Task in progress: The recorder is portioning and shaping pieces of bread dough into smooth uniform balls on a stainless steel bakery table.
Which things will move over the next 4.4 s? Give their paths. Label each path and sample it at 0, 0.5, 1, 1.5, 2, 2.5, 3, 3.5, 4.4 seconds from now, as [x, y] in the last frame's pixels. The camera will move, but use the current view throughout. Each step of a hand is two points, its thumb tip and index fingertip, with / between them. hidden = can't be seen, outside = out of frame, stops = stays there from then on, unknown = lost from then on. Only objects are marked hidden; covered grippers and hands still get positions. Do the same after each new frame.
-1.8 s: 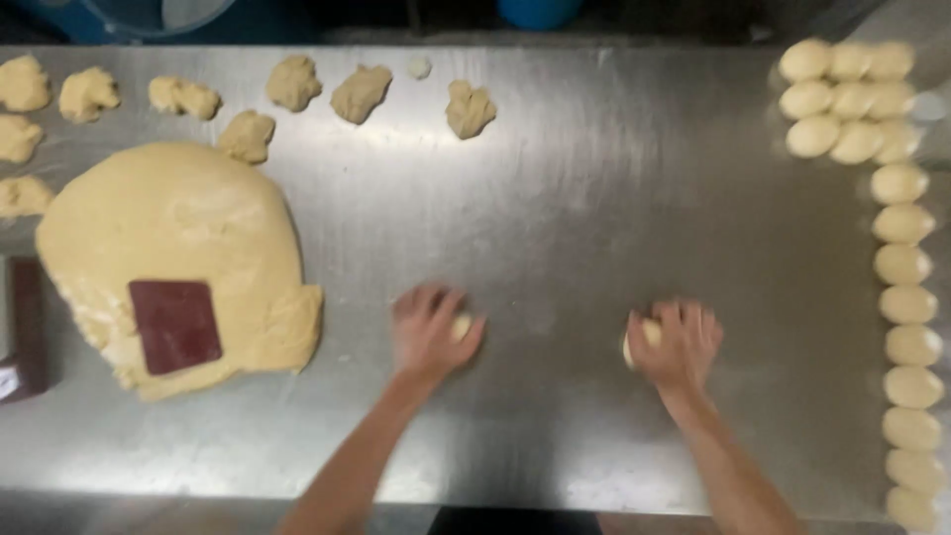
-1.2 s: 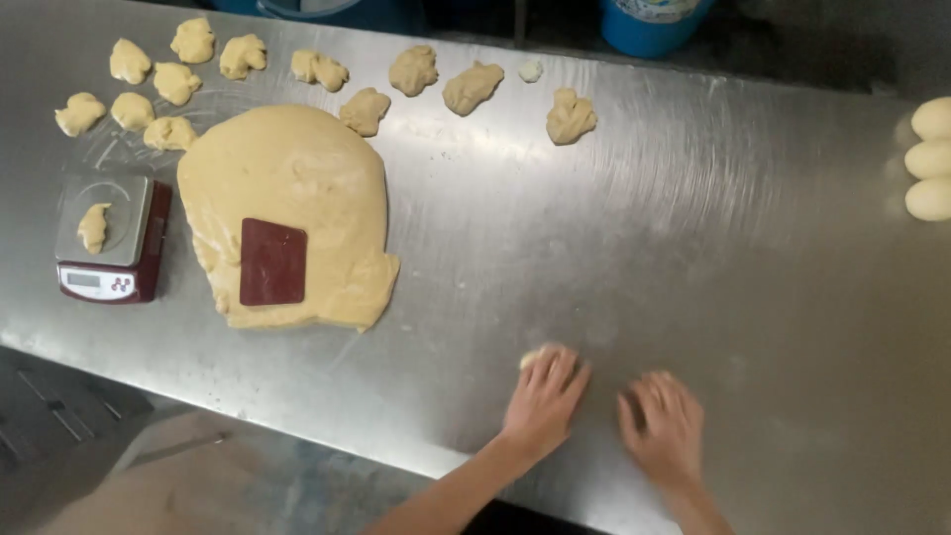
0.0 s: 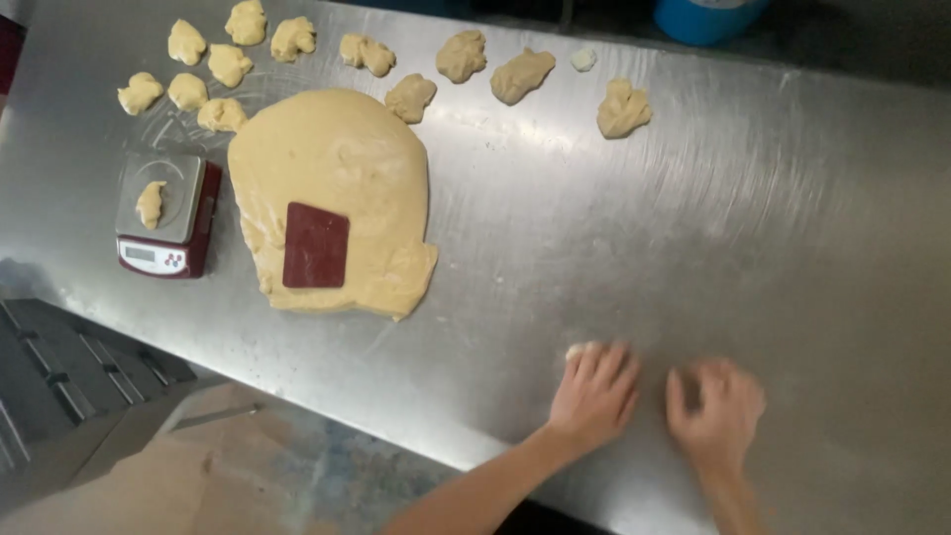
smooth dough ball: [582, 361] [571, 385] [567, 366] [570, 377] [573, 387] [575, 398] [586, 340] [586, 363] [646, 348]
smooth dough ball: hidden [727, 420] [751, 402] [732, 358] [732, 398] [733, 440] [769, 398] [748, 390] outside
left hand: [635, 393]/[633, 357] [564, 408]/[583, 380] [579, 363]/[578, 341] [627, 347]/[617, 328] [641, 404]/[645, 374] [579, 426]/[606, 398] [610, 344]/[607, 321] [621, 376]/[603, 326] [657, 357]/[657, 333]
right hand: [685, 383]/[705, 376] [711, 429]/[719, 418] [751, 374]/[762, 379] [706, 335]/[731, 341] [670, 390]/[687, 378] [713, 441]/[730, 428] [764, 376]/[786, 370] [714, 375]/[742, 363] outside

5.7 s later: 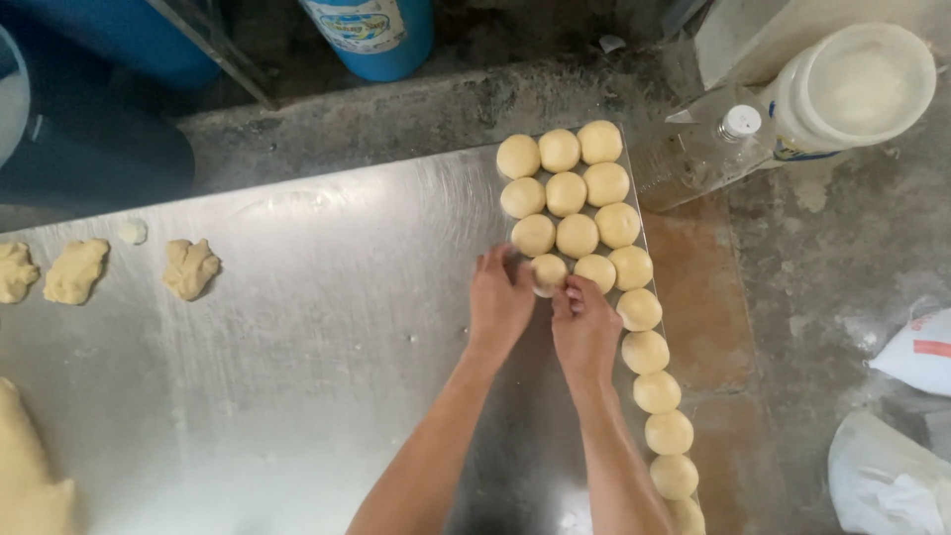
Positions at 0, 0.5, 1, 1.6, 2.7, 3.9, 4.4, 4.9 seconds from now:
elongated dough piece: [76, 270] [76, 270] [76, 270] [76, 270] [76, 270] [76, 270] [87, 253] [217, 341]
left hand: [525, 266]/[510, 247] [566, 278]/[548, 258] [528, 267]/[500, 239] [209, 456]/[288, 417] outside [2, 434]/[38, 407] [8, 337]/[8, 324] outside
right hand: [556, 287]/[568, 279] [594, 306]/[607, 302] [612, 304]/[631, 304] [223, 309]/[261, 251] outside outside/[36, 380] [76, 255]/[98, 242] unknown

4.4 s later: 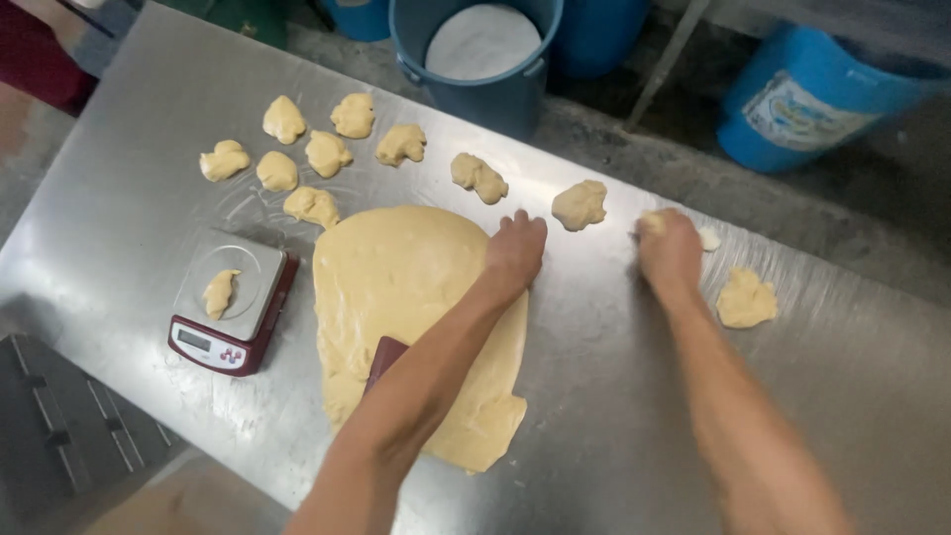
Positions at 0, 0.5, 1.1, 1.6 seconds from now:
rough dough piece: [519, 238] outside outside outside
elongated dough piece: [654, 227] [710, 369] outside outside
left hand: [533, 248]/[536, 237] outside outside/[688, 504] outside

